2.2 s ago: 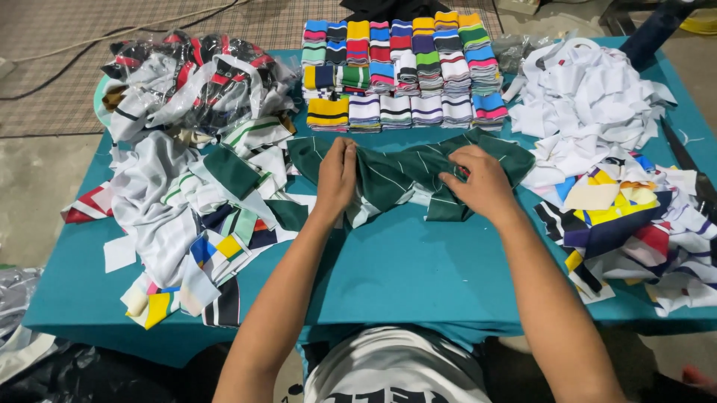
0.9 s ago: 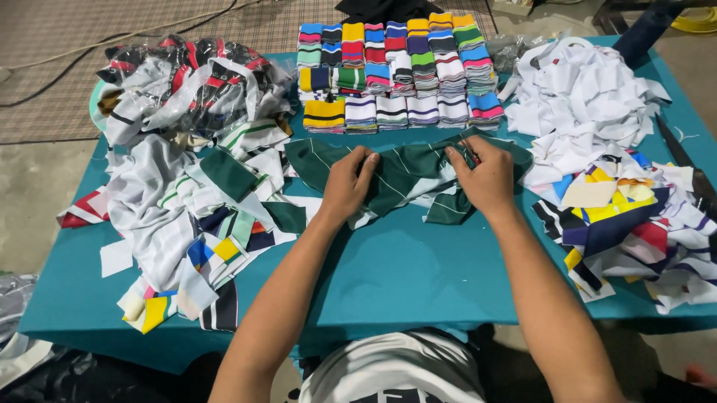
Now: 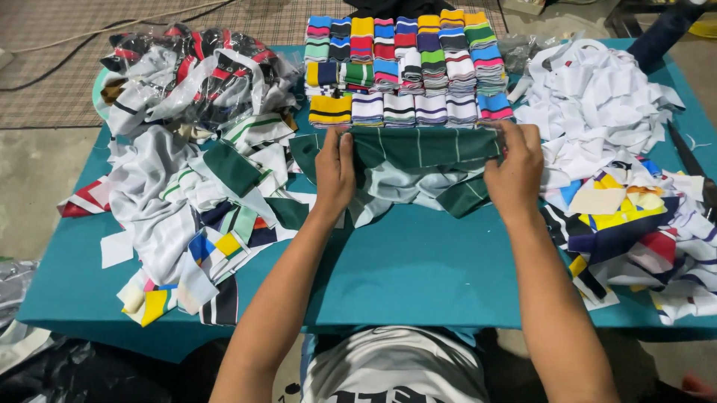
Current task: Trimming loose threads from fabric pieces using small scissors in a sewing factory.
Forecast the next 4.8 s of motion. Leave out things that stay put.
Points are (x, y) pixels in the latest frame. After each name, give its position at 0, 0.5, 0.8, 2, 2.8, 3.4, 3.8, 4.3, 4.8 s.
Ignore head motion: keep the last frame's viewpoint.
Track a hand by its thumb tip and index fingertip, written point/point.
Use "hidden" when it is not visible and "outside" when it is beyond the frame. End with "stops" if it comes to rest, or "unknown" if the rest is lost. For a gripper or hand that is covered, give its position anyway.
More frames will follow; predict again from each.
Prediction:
dark green fabric with white pinstripes: (414, 154) (410, 172) (416, 163) (421, 148) (434, 147) (431, 161) (435, 153) (433, 135) (426, 154)
small red-handled thread snips: (501, 146) (506, 145) (493, 160) (535, 140) (584, 129) (526, 161) (510, 155) (487, 145) (524, 139)
left hand: (343, 130)/(357, 138) (388, 197)/(358, 150) (366, 186)/(364, 156) (333, 151)/(347, 126) (309, 124)/(308, 137) (334, 171)/(314, 172) (347, 148)/(346, 130) (349, 153)/(338, 124) (347, 145)/(326, 170)
right hand: (498, 158)/(497, 126) (477, 179)/(482, 147) (474, 174)/(478, 154) (522, 154)/(537, 128) (574, 142)/(572, 125) (515, 162)/(524, 159) (541, 140)/(570, 112) (482, 146)/(483, 125) (522, 125)/(510, 122)

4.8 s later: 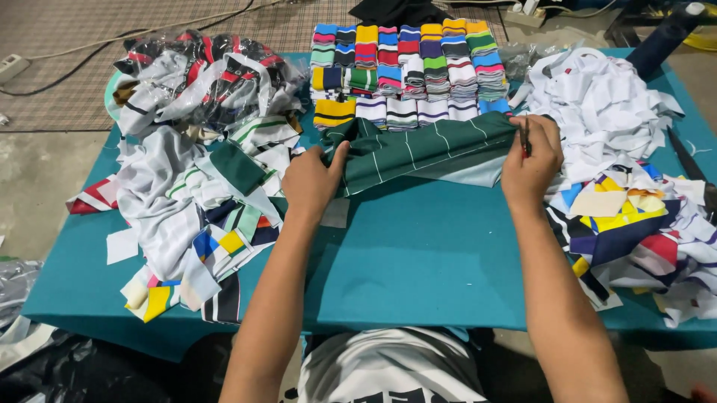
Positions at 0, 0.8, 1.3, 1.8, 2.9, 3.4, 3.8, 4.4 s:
small red-handled thread snips: (525, 139) (521, 138) (568, 136) (581, 141) (468, 168) (472, 162) (432, 194) (425, 195)
left hand: (350, 144)/(329, 170) (366, 165)/(364, 186) (373, 149)/(386, 173) (384, 167)/(387, 169) (391, 165)/(389, 178) (408, 180)/(401, 185) (400, 158)/(389, 152) (408, 172)/(402, 158)
right hand: (524, 125)/(511, 123) (512, 150)/(511, 133) (542, 140)/(550, 125) (561, 142)/(560, 132) (452, 157)/(449, 162) (458, 157)/(450, 164) (441, 172)/(411, 190) (428, 181)/(411, 194)

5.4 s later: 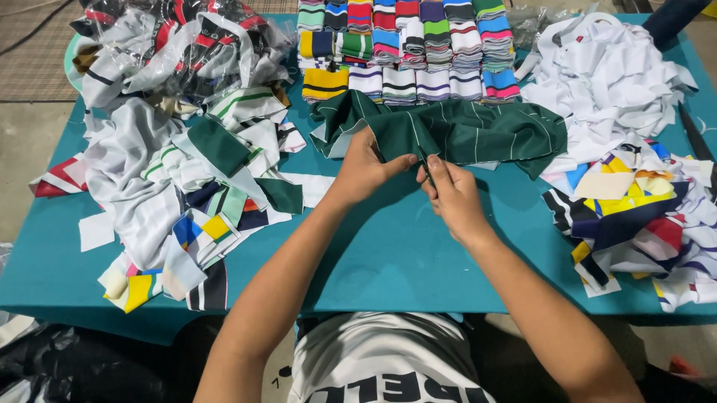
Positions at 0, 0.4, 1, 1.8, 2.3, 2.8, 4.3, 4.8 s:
left hand: (412, 156)/(407, 136) (413, 156)/(407, 134) (411, 156)/(406, 136) (407, 160)/(404, 138) (415, 166)/(413, 140) (419, 167)/(418, 140) (416, 180)/(416, 154) (416, 183)/(416, 155)
right hand: (432, 155)/(417, 181) (434, 158)/(423, 185) (432, 157)/(417, 174) (434, 156)/(420, 177) (437, 155)/(421, 175) (438, 154)/(421, 176) (445, 153)/(438, 182) (444, 151)/(436, 182)

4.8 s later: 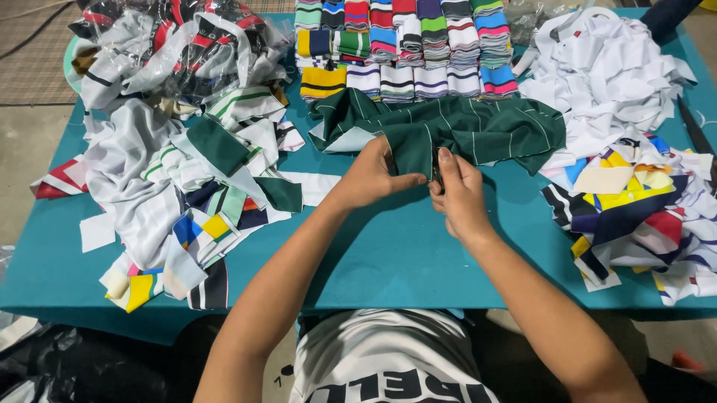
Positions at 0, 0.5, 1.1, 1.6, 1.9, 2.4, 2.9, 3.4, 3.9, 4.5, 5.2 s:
small red-handled thread snips: (437, 169) (437, 170) (468, 162) (465, 133) (443, 155) (425, 171) stops
left hand: (415, 180)/(415, 152) (413, 182)/(415, 152) (390, 118)/(400, 135) (386, 128)/(389, 127) (386, 147)/(381, 150) (395, 148)/(388, 140) (403, 162)/(398, 149) (408, 163)/(404, 148) (407, 165)/(402, 147) (406, 166)/(402, 146) (411, 169)/(407, 145)
right hand: (443, 148)/(435, 179) (444, 149)/(434, 177) (453, 169)/(459, 150) (455, 131)/(457, 116) (450, 129)/(431, 158) (429, 147)/(409, 166) (432, 146)/(415, 159) (428, 148)/(413, 159) (428, 147)/(414, 164) (427, 146)/(415, 167) (430, 145)/(419, 170)

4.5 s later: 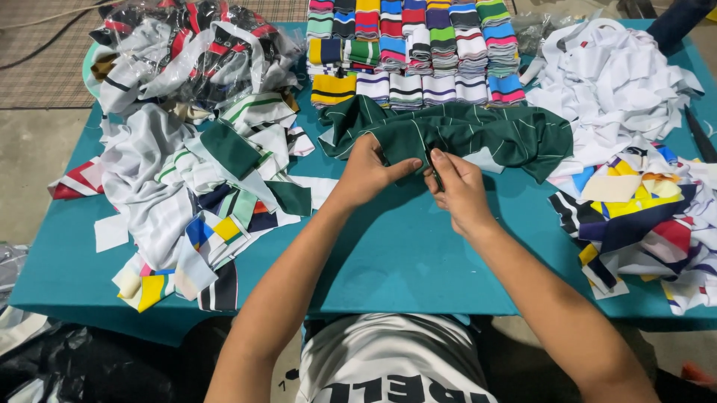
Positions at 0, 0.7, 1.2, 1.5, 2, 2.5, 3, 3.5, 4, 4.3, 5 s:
small red-handled thread snips: (435, 169) (436, 173) (435, 172) (436, 173) (437, 174) (436, 174) (436, 175) (457, 152) (511, 137) (492, 147) (427, 175)
left hand: (413, 170)/(409, 150) (418, 173)/(414, 149) (417, 176)/(415, 150) (419, 179)/(417, 151) (421, 182)/(421, 151) (422, 185)/(425, 152) (425, 187)/(429, 157) (403, 154)/(393, 126) (387, 128)/(388, 137) (392, 140)/(388, 139) (412, 158)/(402, 132)
right hand: (434, 150)/(422, 172) (437, 150)/(425, 174) (436, 149)/(429, 177) (436, 148)/(432, 177) (436, 148)/(433, 177) (435, 148)/(431, 177) (434, 148)/(431, 178) (440, 156)/(461, 128) (507, 133)/(522, 91) (477, 148)/(508, 101) (430, 154)/(412, 182)

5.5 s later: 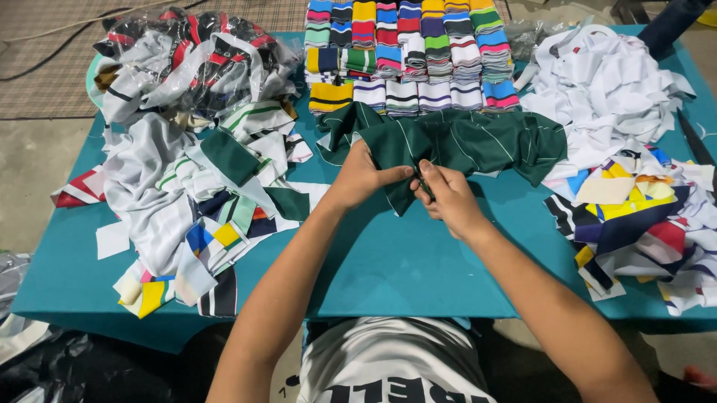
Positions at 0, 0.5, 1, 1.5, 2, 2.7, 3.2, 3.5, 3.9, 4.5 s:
left hand: (415, 165)/(403, 137) (416, 168)/(400, 136) (418, 172)/(408, 141) (418, 175)/(410, 146) (421, 179)/(413, 143) (422, 184)/(419, 151) (422, 186)/(419, 149) (422, 188)/(420, 149) (422, 189)/(419, 145) (420, 196)/(416, 149)
right hand: (424, 160)/(411, 188) (425, 157)/(416, 186) (427, 156)/(417, 185) (426, 157)/(416, 184) (429, 157)/(417, 185) (432, 154)/(429, 185) (432, 153)/(431, 185) (432, 153)/(431, 185) (431, 153)/(429, 184) (432, 153)/(422, 182)

